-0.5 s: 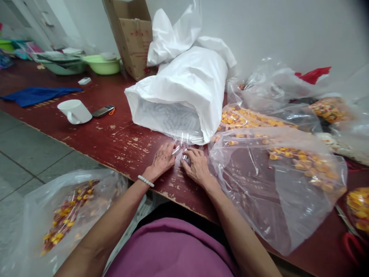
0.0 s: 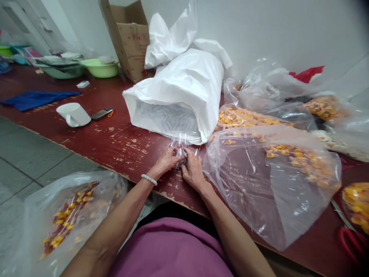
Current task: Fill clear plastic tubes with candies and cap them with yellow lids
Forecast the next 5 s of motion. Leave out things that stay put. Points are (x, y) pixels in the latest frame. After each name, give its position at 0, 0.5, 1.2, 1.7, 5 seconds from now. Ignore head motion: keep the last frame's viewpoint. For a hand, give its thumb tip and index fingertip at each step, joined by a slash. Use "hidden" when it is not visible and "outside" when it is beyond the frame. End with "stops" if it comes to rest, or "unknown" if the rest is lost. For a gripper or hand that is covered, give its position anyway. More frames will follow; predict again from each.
bunch of clear plastic tubes: (180, 155) (180, 157) (182, 167) (173, 160) (181, 162)
left hand: (184, 156)/(181, 153) (183, 160)/(179, 147) (182, 170)/(188, 160) (179, 162)/(177, 151) (189, 168)/(185, 156)
right hand: (185, 166)/(184, 148) (188, 166)/(186, 150) (188, 171)/(187, 149) (186, 161)/(189, 154) unknown

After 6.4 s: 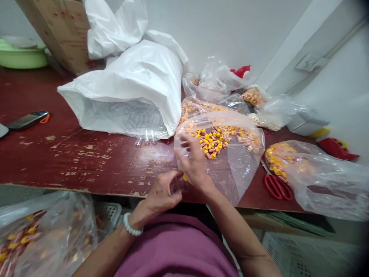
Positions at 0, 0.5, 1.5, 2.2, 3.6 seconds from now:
bunch of clear plastic tubes: (176, 185) (163, 174) (171, 176) (168, 176) (168, 178)
candy with yellow lid: (185, 178) (168, 167) (177, 169) (172, 168) (173, 172)
left hand: (175, 190)/(182, 180) (175, 182)/(172, 169) (176, 185)/(180, 172) (175, 186)/(173, 172) (172, 190)/(173, 179)
right hand: (177, 151)/(178, 139) (200, 150)/(197, 146) (181, 163)/(178, 160) (194, 146)/(194, 143) (212, 140)/(210, 134)

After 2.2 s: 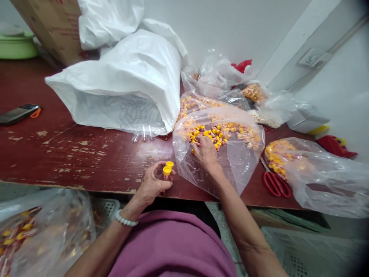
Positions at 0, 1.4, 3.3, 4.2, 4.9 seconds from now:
left hand: (173, 183)/(171, 168) (171, 187)/(172, 176) (176, 183)/(178, 175) (170, 188)/(173, 174) (170, 186)/(170, 176)
right hand: (193, 142)/(194, 139) (213, 136)/(211, 130) (160, 155)/(157, 142) (158, 191)/(153, 169) (155, 194)/(158, 166)

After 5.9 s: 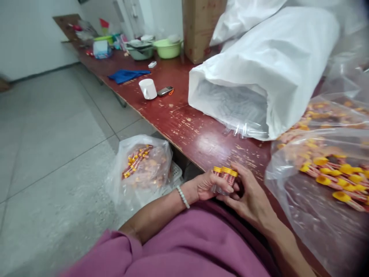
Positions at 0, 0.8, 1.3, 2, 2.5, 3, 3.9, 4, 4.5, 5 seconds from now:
bunch of clear plastic tubes: (225, 178) (141, 154) hidden hidden hidden hidden hidden hidden hidden hidden
bunch of clear plastic tubes: (238, 129) (238, 129) (238, 129) (239, 127) (240, 126) (240, 129) (241, 136) (242, 137) (240, 136) (247, 159)
left hand: (231, 190)/(238, 184) (139, 159)/(139, 154) (216, 137)/(217, 132) (236, 133)/(237, 122) (238, 130)/(236, 119) (238, 126)/(240, 123) (259, 131)/(239, 123) (259, 135)/(243, 127) (253, 146)/(249, 136) (265, 176)/(261, 162)
right hand: (222, 194)/(233, 165) (228, 182)/(226, 171) (239, 173)/(235, 168) (245, 173)/(242, 166) (245, 173)/(242, 168) (245, 173)/(242, 167) (245, 174)/(242, 168) (245, 174)/(242, 167) (267, 191)/(265, 180) (262, 177)/(257, 161)

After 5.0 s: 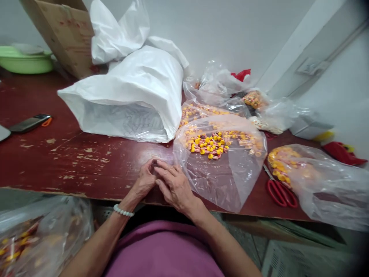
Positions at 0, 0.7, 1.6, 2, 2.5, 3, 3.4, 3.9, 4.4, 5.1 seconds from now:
bunch of clear plastic tubes: (155, 167) (164, 172) (168, 178) (170, 174) (168, 173) (178, 181) (178, 180) stops
candy with yellow lid: hidden hidden (173, 175) (175, 174) (175, 171) (184, 182) (184, 181) (185, 180) hidden hidden
left hand: (168, 173)/(163, 164) (176, 179)/(172, 172) (178, 185)/(174, 179) (175, 182)/(175, 177) (178, 180)/(175, 174) (177, 189)/(182, 184) (185, 198)/(191, 195) (184, 191)/(183, 183) (187, 189)/(186, 180) (187, 191)/(186, 180)

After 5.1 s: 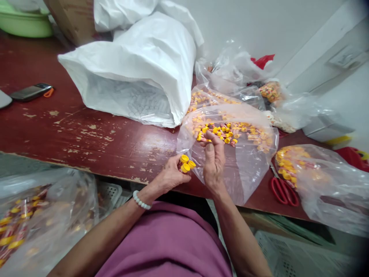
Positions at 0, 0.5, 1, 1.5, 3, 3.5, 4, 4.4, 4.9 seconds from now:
bunch of clear plastic tubes: (185, 164) (171, 172) (14, 224) hidden hidden hidden hidden hidden hidden
clear bag of filled tubes: (43, 219) (43, 219) (43, 219) hidden hidden outside outside stops
left hand: (192, 178)/(191, 167) (177, 181)/(179, 171) (44, 207)/(36, 207) unknown
right hand: (202, 150)/(202, 135) (162, 185)/(163, 163) (149, 189)/(145, 173) (150, 189)/(145, 178) (150, 185)/(148, 177) (150, 184)/(148, 176) (154, 176)/(149, 173) (162, 164)/(158, 162) (162, 164)/(158, 162)

